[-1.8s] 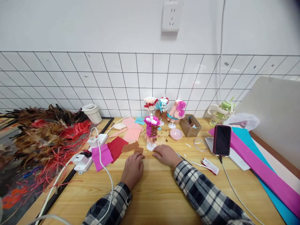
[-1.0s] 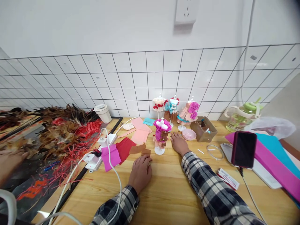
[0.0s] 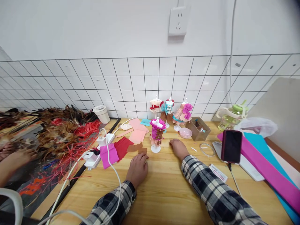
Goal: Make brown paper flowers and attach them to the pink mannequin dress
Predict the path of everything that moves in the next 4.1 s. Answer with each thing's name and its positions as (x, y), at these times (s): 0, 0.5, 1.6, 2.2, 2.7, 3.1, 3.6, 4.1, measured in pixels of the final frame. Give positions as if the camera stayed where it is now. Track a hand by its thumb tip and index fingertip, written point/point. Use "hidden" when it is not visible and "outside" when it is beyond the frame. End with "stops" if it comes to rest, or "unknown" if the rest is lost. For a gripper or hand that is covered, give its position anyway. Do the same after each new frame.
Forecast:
pink dress mini mannequin: (157, 134) (157, 134) (157, 134) (157, 134) (157, 134) (176, 130) (178, 130) (179, 131)
small brown paper square: (142, 151) (142, 151) (142, 151) (142, 151) (143, 152) (151, 159) (152, 163) (153, 158)
left hand: (146, 164)/(149, 158) (145, 164)/(149, 158) (146, 164)/(149, 159) (146, 163)/(150, 158) (146, 163)/(148, 155) (149, 166)/(153, 166) (153, 171)/(154, 167) (160, 174)/(163, 169)
right hand: (173, 146)/(171, 146) (198, 121)/(197, 121) (169, 144)/(165, 144) (198, 124)/(198, 119) (155, 161)/(154, 150) (170, 155)/(171, 149) (174, 155)/(173, 147) (209, 170)/(208, 166)

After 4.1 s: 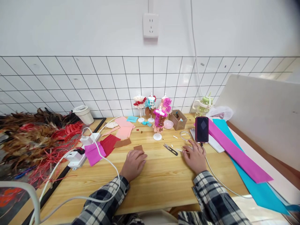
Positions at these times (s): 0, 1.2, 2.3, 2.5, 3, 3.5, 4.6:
left hand: (144, 160)/(147, 156) (185, 154)/(185, 156) (155, 168)/(157, 173) (155, 169)/(157, 175) (154, 167)/(157, 173) (154, 166)/(156, 172) (154, 164)/(156, 171)
right hand: (185, 151)/(184, 148) (187, 153)/(186, 153) (187, 151)/(184, 145) (184, 149)/(179, 143) (172, 146)/(172, 148) (176, 137)/(177, 137) (176, 144)/(175, 145)

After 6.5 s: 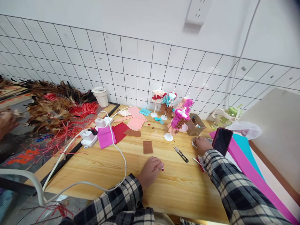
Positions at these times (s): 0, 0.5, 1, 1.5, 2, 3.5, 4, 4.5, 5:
short white stick: hidden hidden (193, 150) (193, 150) hidden (155, 138) (157, 141) (158, 143) (158, 145)
left hand: (163, 163)/(164, 171) (163, 163)/(164, 172) (163, 163)/(164, 171) (163, 163)/(164, 171) (163, 163)/(164, 171) (147, 134)/(156, 136) (147, 136)/(160, 139) (159, 147)/(161, 148) (160, 148)/(160, 146)
right hand: (198, 143)/(196, 143) (195, 145)/(192, 144) (193, 137)/(192, 137) (198, 126)/(196, 125) (194, 151)/(192, 152) (164, 145)/(162, 140) (162, 147)/(159, 143) (171, 144)/(169, 143) (163, 146)/(162, 144)

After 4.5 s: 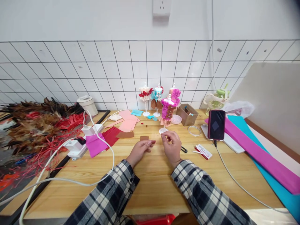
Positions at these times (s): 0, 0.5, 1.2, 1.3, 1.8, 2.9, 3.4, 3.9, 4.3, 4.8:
short white stick: (151, 140) (153, 142) (157, 136) (157, 138) hidden hidden hidden hidden hidden hidden
left hand: (151, 142)/(155, 144) (153, 143)/(153, 141) (151, 142)/(149, 141) (152, 143)/(152, 143) (151, 143)/(152, 142) (149, 142)/(151, 143) (151, 144)/(153, 145) (151, 143)/(154, 145) (152, 143)/(154, 144) (153, 142)/(155, 141)
right hand: (162, 136)/(161, 136) (155, 140)/(155, 139) (160, 136)/(159, 136) (159, 137)/(159, 137) (154, 143)/(150, 141) (151, 144)/(148, 142) (154, 143)/(151, 142) (154, 143)/(153, 143) (155, 144)/(154, 143) (156, 141)/(155, 141)

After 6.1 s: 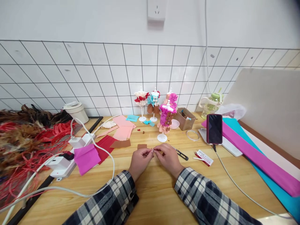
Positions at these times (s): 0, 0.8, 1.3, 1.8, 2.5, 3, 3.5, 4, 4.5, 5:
short white stick: (153, 149) (159, 147) (176, 134) (188, 119) (181, 136) hidden hidden hidden hidden hidden
left hand: (153, 152)/(154, 153) (152, 152)/(152, 154) (150, 150)/(149, 152) (153, 152)/(151, 153) (154, 152)/(153, 154) (155, 153)/(154, 155) (154, 154)/(153, 155) (153, 152)/(152, 153) (154, 153)/(154, 155) (157, 151)/(156, 154)
right hand: (156, 151)/(154, 151) (162, 146)/(163, 146) (179, 131)/(181, 130) (192, 116)/(191, 115) (184, 126)/(184, 125) (183, 139)/(183, 139) unknown

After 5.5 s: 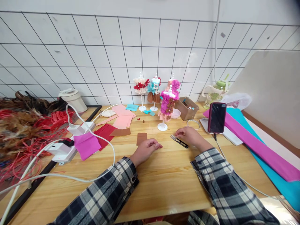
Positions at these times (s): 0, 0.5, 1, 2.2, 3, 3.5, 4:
small brown paper square: (142, 138) (142, 138) (142, 138) (146, 140) (146, 140) (150, 141) (151, 144)
left hand: (160, 144)/(159, 148) (160, 145)/(161, 148) (141, 147)/(142, 143) (144, 146)/(145, 144) (144, 146)/(145, 144) (146, 138)/(146, 140) (146, 138)/(145, 141)
right hand: (179, 136)/(177, 137) (178, 136)/(175, 137) (179, 135)/(178, 132) (177, 134)/(176, 134) (178, 131)/(177, 127) (157, 146)/(156, 129) (155, 148)/(152, 136)

